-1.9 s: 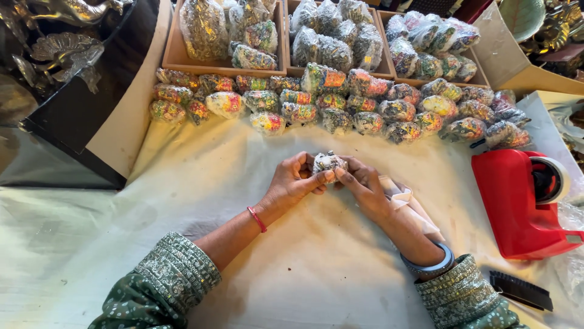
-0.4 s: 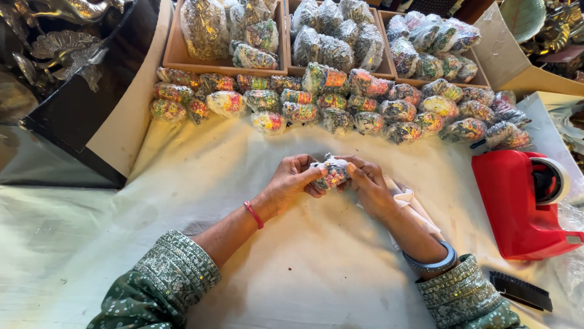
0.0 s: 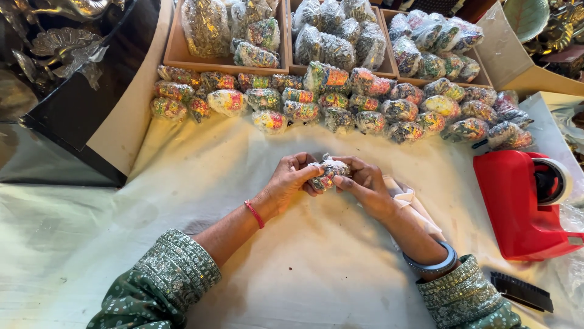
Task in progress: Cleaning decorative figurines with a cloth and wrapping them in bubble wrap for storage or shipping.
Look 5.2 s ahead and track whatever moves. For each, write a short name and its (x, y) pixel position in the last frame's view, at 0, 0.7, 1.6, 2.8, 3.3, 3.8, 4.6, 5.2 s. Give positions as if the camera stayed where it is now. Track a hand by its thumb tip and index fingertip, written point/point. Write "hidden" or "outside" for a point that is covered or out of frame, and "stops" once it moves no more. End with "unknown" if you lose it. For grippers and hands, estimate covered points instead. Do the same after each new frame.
left hand: (320, 166)/(319, 170) (312, 162)/(319, 164) (320, 163)/(328, 164) (326, 172)/(331, 170) (329, 174)/(329, 172) (324, 167)/(328, 168) (323, 171)/(326, 167) (326, 176)/(324, 170)
right hand: (338, 179)/(331, 162) (337, 182)/(331, 158) (324, 187)/(333, 153) (318, 195)/(331, 159) stops

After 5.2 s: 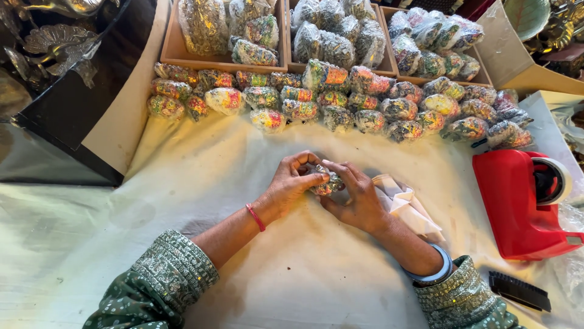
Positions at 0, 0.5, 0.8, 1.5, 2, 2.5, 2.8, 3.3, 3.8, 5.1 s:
small bubble-wrapped colorful figurine: (327, 181) (326, 179) (327, 178) (326, 181) (330, 173) (328, 173) (329, 177) (330, 180) (331, 174) (330, 163)
left hand: (327, 177)/(324, 170) (327, 174)/(325, 171) (329, 173)/(330, 168) (329, 176)/(331, 168) (326, 171)/(328, 164) (318, 167)/(332, 166) (316, 168)/(327, 163) (321, 171)/(327, 170) (319, 166)/(323, 166) (315, 159)/(318, 158)
right hand: (319, 199)/(325, 161) (319, 196)/(328, 160) (321, 194)/(329, 159) (321, 198)/(325, 165) (330, 186)/(336, 154) (324, 188)/(336, 155) (324, 191)/(335, 167) (326, 192)/(337, 170) (327, 186)/(335, 162) (331, 177)/(336, 154)

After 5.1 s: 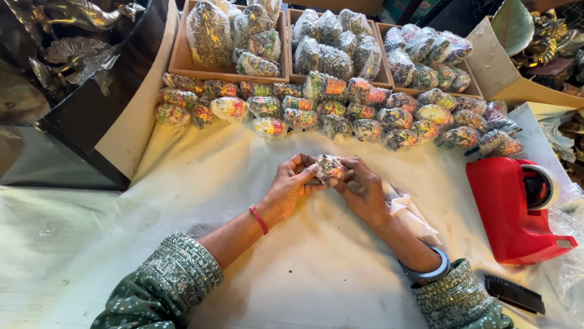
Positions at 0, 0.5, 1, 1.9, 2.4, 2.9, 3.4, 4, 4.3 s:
small bubble-wrapped colorful figurine: (329, 168) (330, 170) (336, 174) (434, 152) stops
left hand: (315, 164)/(317, 164) (318, 167)/(320, 168) (316, 169)/(322, 168) (325, 183)/(324, 180) (326, 184)/(324, 182) (325, 186)/(324, 184) (325, 189)/(325, 187) stops
right hand: (330, 182)/(336, 160) (331, 184)/(337, 167) (338, 184)/(344, 161) (440, 160)/(443, 141) (424, 157)/(443, 143) (421, 154)/(443, 144) (424, 155)/(445, 147) stops

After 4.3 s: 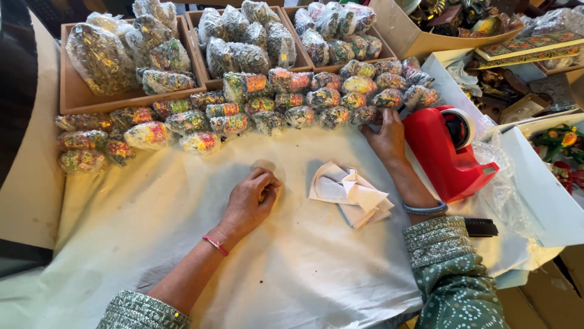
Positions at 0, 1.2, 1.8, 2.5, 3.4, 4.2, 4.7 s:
small bubble-wrapped colorful figurine: (366, 115) (364, 116) (364, 114) (362, 113) (362, 103) stops
left hand: (275, 189)/(275, 187) (277, 198)/(278, 193) (277, 197)/(279, 193) (280, 197)/(281, 193) (295, 192)/(287, 190) (296, 191)/(290, 189) (280, 178)/(273, 176)
right hand: (360, 127)/(373, 109) (360, 128)/(374, 111) (360, 128)/(372, 107) (358, 126)/(371, 107) (364, 132)/(381, 113) (539, 199)/(539, 198) (547, 265)/(540, 285)

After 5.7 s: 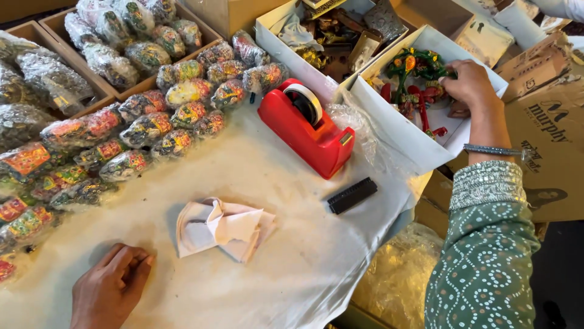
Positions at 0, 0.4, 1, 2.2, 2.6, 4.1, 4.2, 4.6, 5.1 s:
green painted figurine: hidden hidden (455, 96) (450, 108) (448, 107) hidden (328, 90) (124, 245) (139, 243)
left hand: (154, 258)/(144, 258) (157, 257)/(148, 258) (158, 254)/(149, 253) (162, 247)/(153, 249) (162, 246)/(153, 247) (155, 255)/(149, 255) (154, 256)/(149, 257) (156, 266)/(124, 236) (146, 259)/(129, 237)
right hand: (442, 80)/(450, 65) (434, 82)/(449, 52) (480, 42)/(479, 50) (451, 93)/(453, 80) (445, 95)/(456, 87) unknown

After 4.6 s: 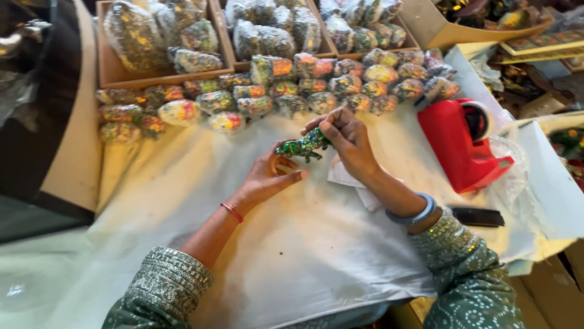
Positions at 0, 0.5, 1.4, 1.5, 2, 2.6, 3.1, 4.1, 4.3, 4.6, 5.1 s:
green painted figurine: (304, 145) (306, 152) (300, 148) (305, 145) (300, 148) (300, 149) (290, 140) (309, 132) (295, 147) (293, 142) (293, 138)
pale pink cloth: (354, 181) (354, 181) (358, 145) (344, 137) (317, 152) (318, 153) (309, 135) (294, 144) (305, 142) (310, 148) (314, 155)
left hand: (306, 173)/(296, 144) (305, 165)/(302, 145) (302, 159)/(297, 143) (304, 156)/(300, 142) (301, 158)/(299, 147) (299, 159)/(301, 144) (300, 149)/(293, 146) (292, 155)/(295, 136) (299, 156)/(298, 140) (297, 152)/(293, 137) (299, 159)/(285, 117)
right hand: (325, 124)/(326, 125) (333, 137)/(333, 137) (361, 139)/(356, 120) (351, 131)/(346, 111) (322, 143)/(317, 140) (320, 139)/(320, 138) (321, 148)/(311, 123) (313, 160)/(297, 136) (316, 155)/(300, 129) (308, 150)/(304, 127) (313, 146)/(316, 142)

